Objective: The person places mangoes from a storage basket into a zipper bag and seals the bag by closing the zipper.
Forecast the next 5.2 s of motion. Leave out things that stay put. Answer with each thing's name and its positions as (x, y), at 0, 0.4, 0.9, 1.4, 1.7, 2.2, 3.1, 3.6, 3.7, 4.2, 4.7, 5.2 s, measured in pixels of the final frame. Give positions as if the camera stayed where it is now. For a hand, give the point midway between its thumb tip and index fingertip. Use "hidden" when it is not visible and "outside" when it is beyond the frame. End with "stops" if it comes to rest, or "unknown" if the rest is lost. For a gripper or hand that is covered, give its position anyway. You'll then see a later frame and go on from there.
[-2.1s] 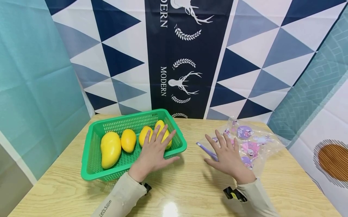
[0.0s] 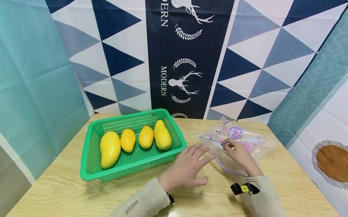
clear zipper bag with purple trim: (235, 143) (223, 141) (215, 142) (212, 142) (211, 142) (212, 144) (213, 154) (214, 158) (214, 158) (213, 161) (216, 160) (217, 160)
left hand: (218, 166) (214, 161) (212, 159) (205, 154) (203, 156) (195, 154) (187, 158) (185, 158) (185, 159) (184, 158) (189, 158) (193, 158)
right hand: (227, 145) (228, 136) (221, 137) (222, 136) (223, 134) (230, 133) (233, 137) (235, 138) (235, 139) (233, 139) stops

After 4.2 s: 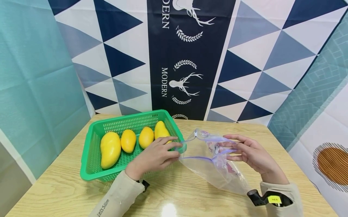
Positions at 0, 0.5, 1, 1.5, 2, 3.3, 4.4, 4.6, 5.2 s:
left hand: (184, 159) (189, 159) (193, 159) (191, 150) (178, 132) (155, 127) (152, 138) (151, 137) (150, 133)

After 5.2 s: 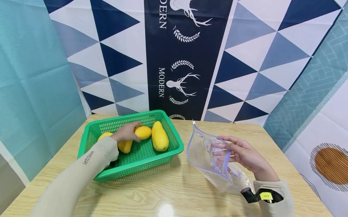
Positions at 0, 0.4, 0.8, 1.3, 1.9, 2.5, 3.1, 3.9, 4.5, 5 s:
small orange-yellow mango: (142, 133) (142, 131) (143, 129) (142, 129) (146, 115) (151, 111) (162, 115) (174, 132) (184, 144) (193, 149)
left hand: (147, 133) (147, 130) (147, 127) (146, 126) (146, 114) (150, 109) (158, 114) (170, 131) (178, 142) (188, 146)

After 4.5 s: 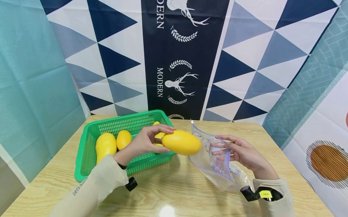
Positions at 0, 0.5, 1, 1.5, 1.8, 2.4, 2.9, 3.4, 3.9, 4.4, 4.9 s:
clear zipper bag with purple trim: (215, 159) (216, 159) (216, 161) (215, 162) (215, 163) (214, 165) (212, 167) stops
small orange-yellow mango: (182, 143) (190, 148) (192, 151) (194, 151) (193, 151) (195, 155) (199, 168) stops
left hand: (177, 141) (186, 145) (191, 149) (194, 150) (196, 151) (199, 154) (200, 153) (196, 149) (189, 139) (180, 127) (173, 122)

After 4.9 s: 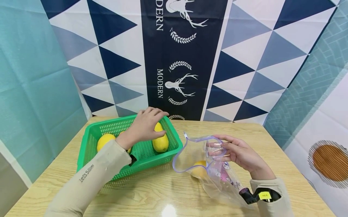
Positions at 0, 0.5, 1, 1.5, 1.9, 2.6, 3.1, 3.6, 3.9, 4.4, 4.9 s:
long yellow mango: (160, 138) (160, 138) (160, 138) (161, 137) (161, 135) (153, 134) (153, 134) (150, 131) (148, 129) stops
left hand: (173, 123) (170, 125) (165, 130) (168, 138) (168, 139) (156, 137) (156, 136) (151, 130) (150, 127) stops

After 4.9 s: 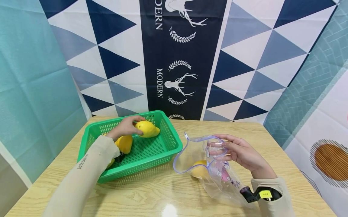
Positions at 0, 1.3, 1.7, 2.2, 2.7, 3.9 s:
long yellow mango: (147, 129) (150, 116) (155, 114) (161, 115) (167, 119) (179, 142)
left hand: (149, 127) (148, 115) (152, 114) (156, 115) (161, 120) (169, 140)

